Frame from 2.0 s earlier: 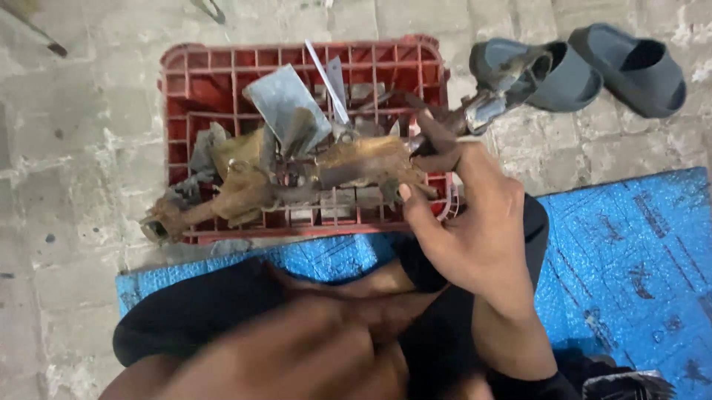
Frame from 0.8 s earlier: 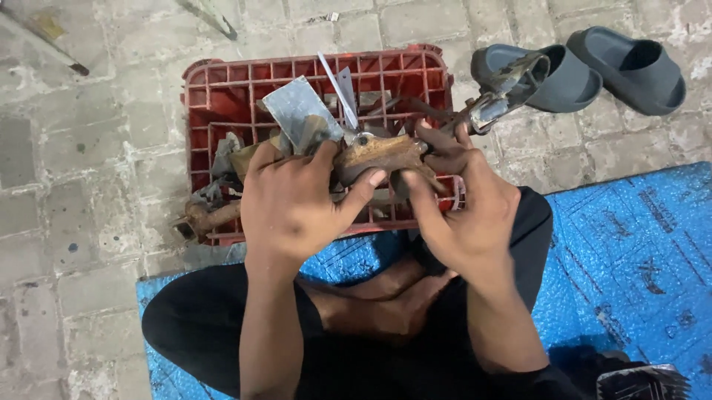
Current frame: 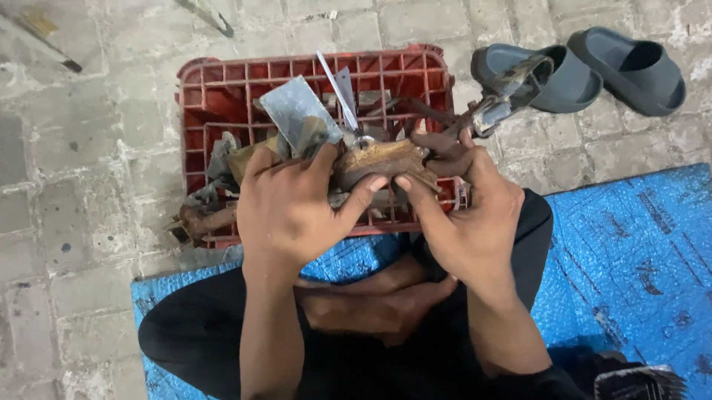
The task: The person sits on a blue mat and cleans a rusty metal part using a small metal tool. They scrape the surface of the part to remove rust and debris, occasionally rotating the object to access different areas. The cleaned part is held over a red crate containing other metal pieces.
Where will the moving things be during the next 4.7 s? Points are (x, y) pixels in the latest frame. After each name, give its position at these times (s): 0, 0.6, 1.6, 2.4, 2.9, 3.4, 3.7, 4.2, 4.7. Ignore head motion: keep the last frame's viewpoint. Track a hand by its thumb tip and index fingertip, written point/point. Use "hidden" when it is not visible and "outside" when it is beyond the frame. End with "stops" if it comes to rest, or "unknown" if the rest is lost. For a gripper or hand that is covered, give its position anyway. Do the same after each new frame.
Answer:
right hand: (405, 186)/(434, 182) (417, 200)/(441, 182) (405, 185)/(437, 180) (403, 188)/(437, 181) (393, 173)/(436, 180) (405, 191)/(431, 184) (403, 187)/(433, 181) (410, 194)/(435, 184) (404, 188)/(439, 191)

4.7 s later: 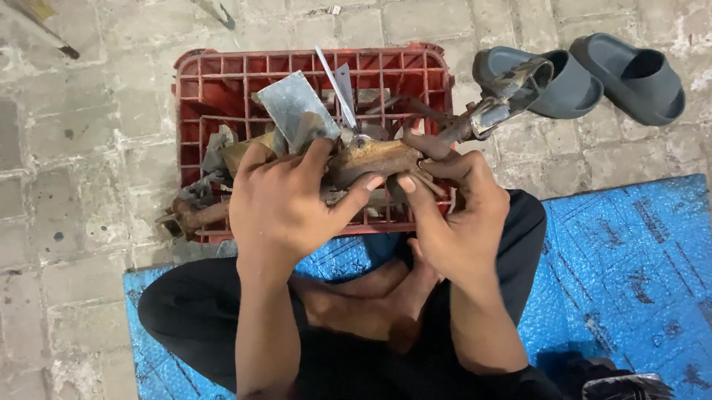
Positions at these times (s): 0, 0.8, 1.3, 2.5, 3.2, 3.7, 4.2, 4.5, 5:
folded brown piece of sandpaper: (398, 183) (399, 185) (395, 183) (411, 197) (429, 204) (442, 202) (430, 202) (428, 198) (434, 195)
right hand: (405, 186)/(440, 189) (405, 195)/(437, 185) (398, 187)/(430, 178) (407, 202)/(431, 179) (418, 205)/(426, 197) (438, 203)/(455, 200) (422, 215)/(445, 211) (424, 213)/(432, 203) (429, 206)/(445, 184)

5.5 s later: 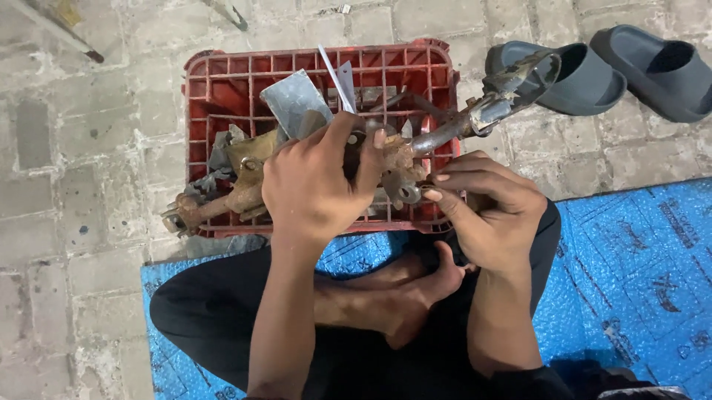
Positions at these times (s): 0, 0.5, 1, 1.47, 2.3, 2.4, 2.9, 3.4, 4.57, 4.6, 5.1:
folded brown piece of sandpaper: (431, 187) (432, 176) (444, 165) (437, 190) (420, 190) (439, 176) (418, 196) (444, 168) (406, 221) (401, 225) (392, 224)
right hand: (429, 198)/(441, 183) (433, 179)/(429, 176) (447, 170)/(440, 166) (437, 183)/(433, 186) (427, 203)/(422, 193) (444, 194)/(433, 185) (429, 196)/(426, 199) (449, 175)/(444, 169) (419, 200)/(426, 200) (412, 204)/(419, 203) (413, 211)/(414, 207)

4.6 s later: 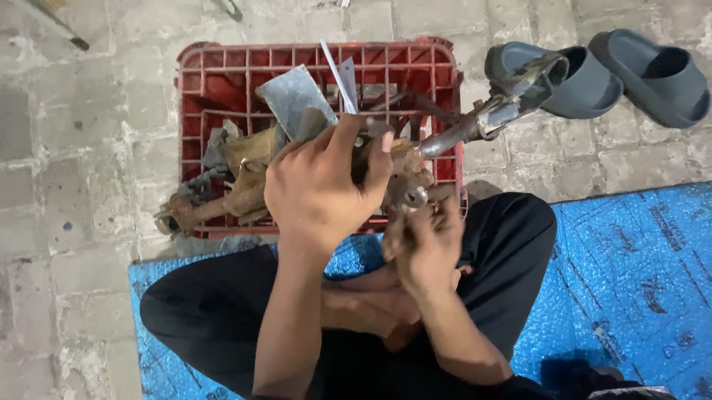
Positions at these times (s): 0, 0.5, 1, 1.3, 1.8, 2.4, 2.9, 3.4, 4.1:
right hand: (417, 203)/(424, 202) (418, 211)/(419, 207) (418, 214)/(431, 208) stops

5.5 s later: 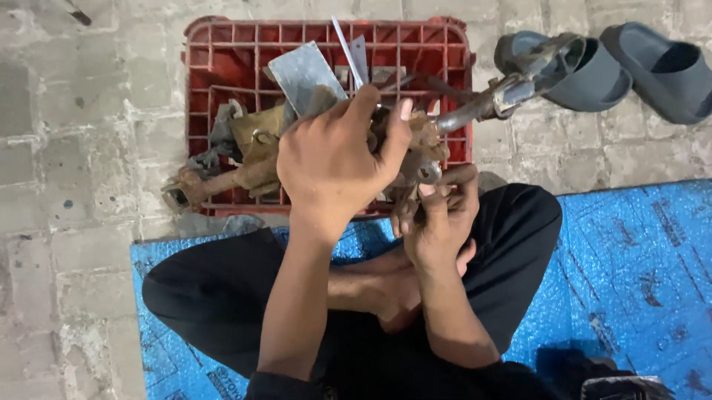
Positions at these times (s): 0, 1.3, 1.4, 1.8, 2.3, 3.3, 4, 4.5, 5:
folded brown piece of sandpaper: (414, 201) (430, 211) (433, 209) (420, 204) (424, 206) (420, 204) (424, 205) (418, 202) (416, 203)
right hand: (428, 185)/(442, 189) (441, 206)/(454, 206) (439, 207)/(453, 207) (422, 209)/(434, 204) (415, 206)/(433, 196) (418, 216)/(437, 210) (435, 199)/(449, 204) (425, 196)/(446, 200) (423, 195)/(442, 199)

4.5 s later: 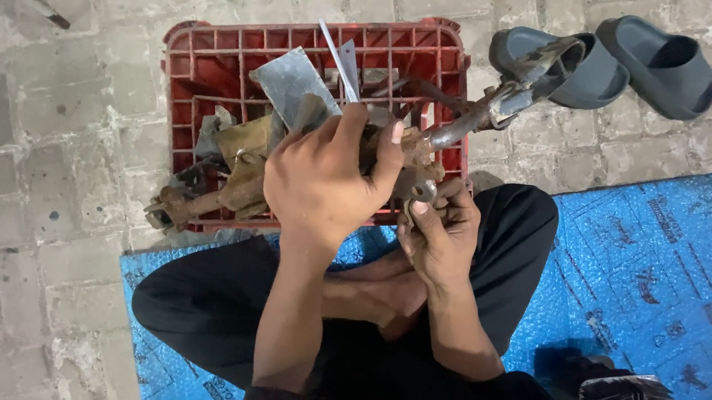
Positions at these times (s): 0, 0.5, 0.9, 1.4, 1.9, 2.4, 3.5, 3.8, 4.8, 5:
folded brown piece of sandpaper: (412, 211) (409, 212) (409, 209) (408, 209) (407, 212) (408, 215) (435, 215) (428, 199) (433, 168) (420, 185)
right hand: (418, 205)/(440, 209) (416, 204)/(436, 208) (415, 202)/(435, 205) (414, 205)/(435, 207) (413, 207)/(435, 210) (413, 208)/(433, 213) (401, 200)/(449, 199) (405, 185)/(438, 155) (422, 168)/(439, 163) (410, 177)/(436, 164)

